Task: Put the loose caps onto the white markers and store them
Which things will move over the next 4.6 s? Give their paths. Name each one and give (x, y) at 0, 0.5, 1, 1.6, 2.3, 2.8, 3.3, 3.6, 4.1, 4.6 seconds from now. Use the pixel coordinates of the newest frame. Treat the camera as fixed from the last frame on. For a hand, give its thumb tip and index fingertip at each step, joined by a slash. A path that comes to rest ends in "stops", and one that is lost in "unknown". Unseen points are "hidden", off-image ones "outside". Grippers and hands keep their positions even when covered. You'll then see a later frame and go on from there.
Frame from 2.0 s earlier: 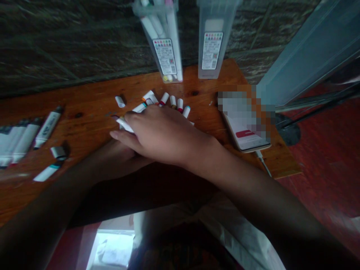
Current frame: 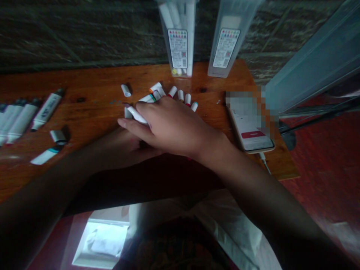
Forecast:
white dual-tip marker: (141, 119) (144, 116) (148, 112) (152, 102) (157, 90) (155, 109) (155, 108) (155, 108) (153, 107) (153, 113)

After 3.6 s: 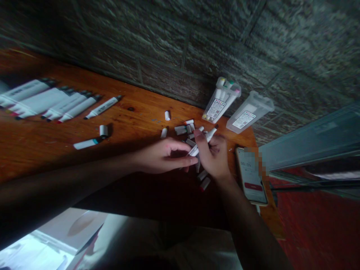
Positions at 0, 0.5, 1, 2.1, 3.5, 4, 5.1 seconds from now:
right hand: (196, 132)/(199, 154) (193, 134)/(198, 153) (191, 134)/(196, 153) (190, 134)/(196, 154) (189, 134)/(192, 151) (209, 123)/(199, 146) (195, 133)/(200, 154)

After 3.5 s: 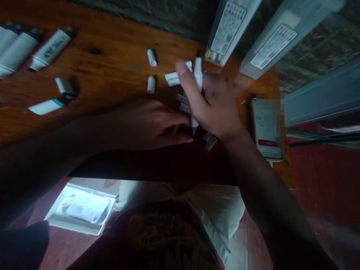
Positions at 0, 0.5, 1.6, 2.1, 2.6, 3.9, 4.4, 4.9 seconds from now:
white dual-tip marker: (196, 96) (204, 88) (200, 89) (203, 98) (208, 91) (201, 83) (197, 95) (188, 115)
right hand: (179, 70)/(188, 104) (212, 29)/(197, 94) (188, 67)/(199, 106) (199, 58)/(203, 104) (198, 61)/(203, 95) (224, 40)/(213, 98) (208, 51)/(209, 97) (203, 59)/(204, 97)

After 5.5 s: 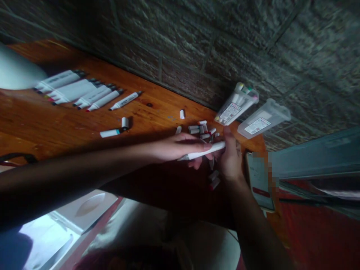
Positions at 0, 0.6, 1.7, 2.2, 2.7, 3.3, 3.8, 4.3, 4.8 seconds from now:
white dual-tip marker: (207, 150) (204, 157) (218, 141) (230, 135) (224, 149) (251, 249) (219, 237) (215, 185) (212, 133)
left hand: (212, 152)/(210, 163) (213, 155)/(211, 165) (206, 136)/(202, 149) (200, 121)/(196, 139) (200, 121)/(195, 139) (206, 134)/(200, 148) (205, 134)/(199, 148) (208, 143)/(203, 156) (207, 143)/(207, 155)
right hand: (223, 130)/(216, 153) (207, 139)/(204, 157) (221, 130)/(216, 149) (228, 130)/(220, 143) (214, 140)/(211, 155) (226, 243)/outside (209, 250)/outside unknown

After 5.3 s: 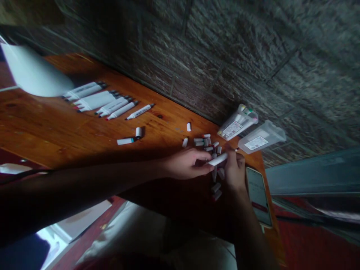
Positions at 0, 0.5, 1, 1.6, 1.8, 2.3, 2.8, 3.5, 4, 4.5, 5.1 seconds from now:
white dual-tip marker: (220, 158) (208, 169) (213, 169) (209, 160) (211, 163) (210, 161) (209, 162) (207, 155) stops
left hand: (213, 172)/(208, 175) (219, 166)/(200, 184) (222, 166)/(209, 179) (216, 156)/(212, 172) (216, 159)/(214, 172) (214, 158)/(212, 172) (215, 156)/(214, 167) (212, 156)/(207, 163) (206, 164)/(204, 165) (207, 164)/(206, 165) (205, 163)/(203, 163)
right hand: (225, 145)/(224, 163) (218, 151)/(217, 168) (224, 149)/(220, 170) (213, 151)/(207, 169) (215, 150)/(211, 170) (216, 150)/(211, 170) (217, 147)/(211, 168) (212, 147)/(208, 157) (205, 152)/(208, 163) (206, 151)/(208, 162) (205, 153)/(204, 159)

